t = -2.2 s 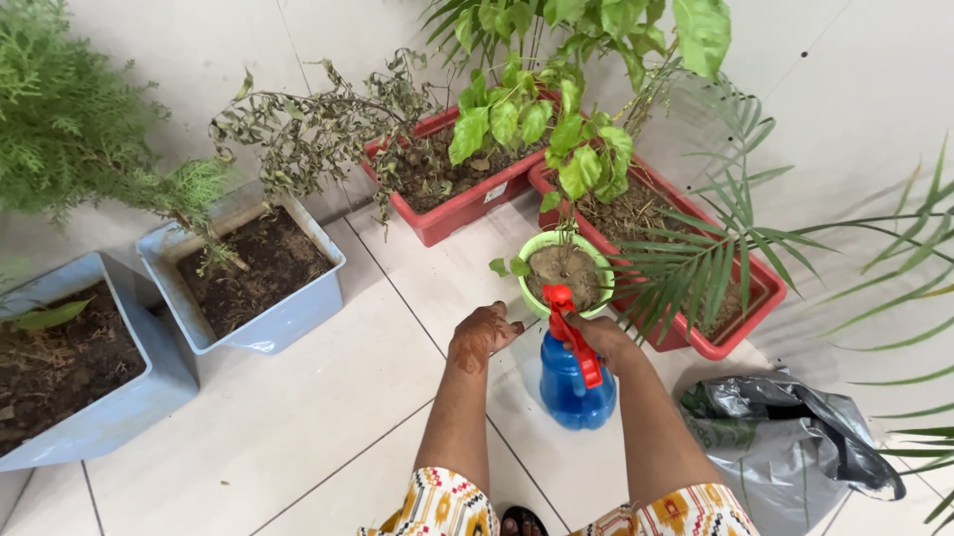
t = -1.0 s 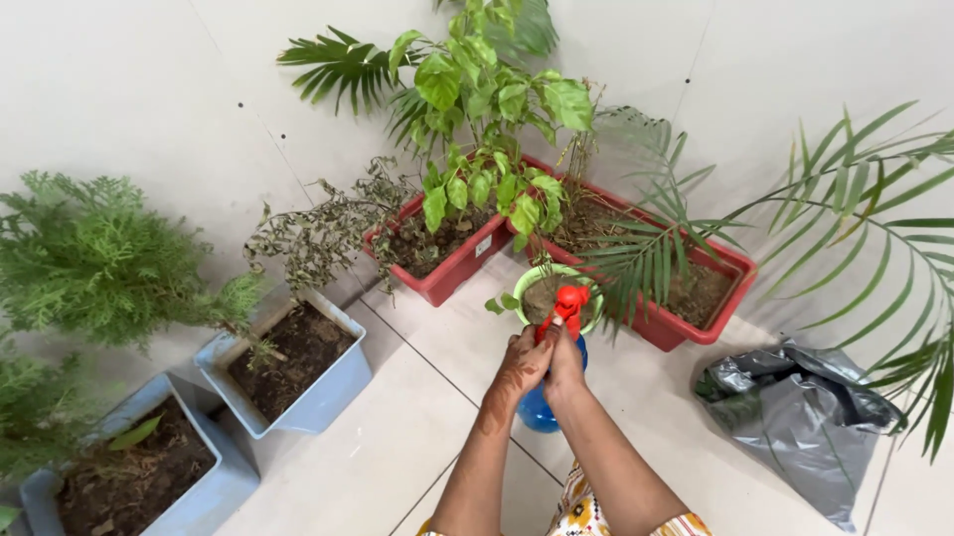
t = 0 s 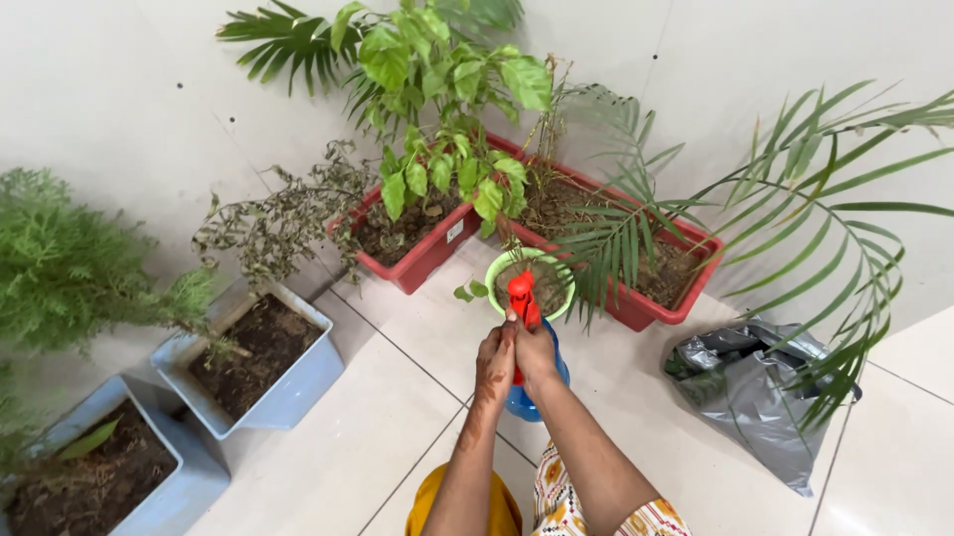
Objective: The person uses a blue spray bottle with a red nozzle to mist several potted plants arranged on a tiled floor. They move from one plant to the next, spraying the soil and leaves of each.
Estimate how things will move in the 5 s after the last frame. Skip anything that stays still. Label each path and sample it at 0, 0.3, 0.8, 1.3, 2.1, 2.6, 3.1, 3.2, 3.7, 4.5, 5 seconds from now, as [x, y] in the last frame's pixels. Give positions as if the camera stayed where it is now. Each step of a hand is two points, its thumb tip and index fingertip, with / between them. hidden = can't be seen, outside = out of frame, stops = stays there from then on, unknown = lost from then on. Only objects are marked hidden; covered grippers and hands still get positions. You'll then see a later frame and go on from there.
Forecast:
blue spray bottle with red nozzle: [532, 354] [529, 343] [513, 356] [522, 354] [498, 382] [516, 389] [514, 376] [514, 375] [524, 369] [521, 357] [516, 364]
left hand: [510, 321]/[517, 336] [516, 314]/[525, 320] [509, 317]/[507, 324] [504, 324]/[503, 324] [484, 320]/[502, 324] [501, 330]/[523, 333] [479, 349]/[498, 341] [481, 345]/[501, 340] [515, 327]/[525, 340] [519, 335]/[505, 330] [510, 322]/[519, 329]
right hand: [514, 316]/[510, 323] [525, 307]/[518, 311] [507, 308]/[498, 316] [514, 310]/[507, 317] [492, 315]/[497, 333] [489, 315]/[507, 294] [442, 379]/[474, 384] [426, 407]/[469, 408] [408, 450]/[465, 436] [470, 317]/[454, 332] [421, 403]/[428, 399]

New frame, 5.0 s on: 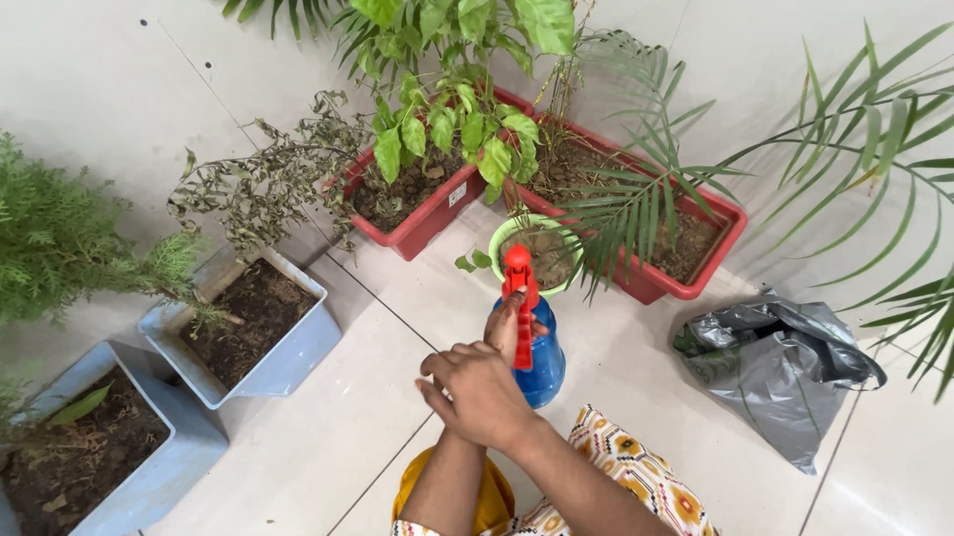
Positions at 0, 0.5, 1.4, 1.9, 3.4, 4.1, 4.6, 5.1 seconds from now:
left hand: [522, 298]/[531, 305] [503, 285]/[517, 306] [528, 297]/[537, 317] [527, 302]/[534, 313] [530, 294]/[538, 304] [529, 295]/[537, 314] [524, 304]/[531, 306] [515, 301]/[527, 306]
right hand: [424, 385]/[432, 380] [526, 369]/[525, 363] [498, 381]/[457, 396] [501, 387]/[456, 401] [532, 345]/[477, 357] [516, 350]/[473, 358] [515, 349]/[466, 362] [513, 351]/[467, 364]

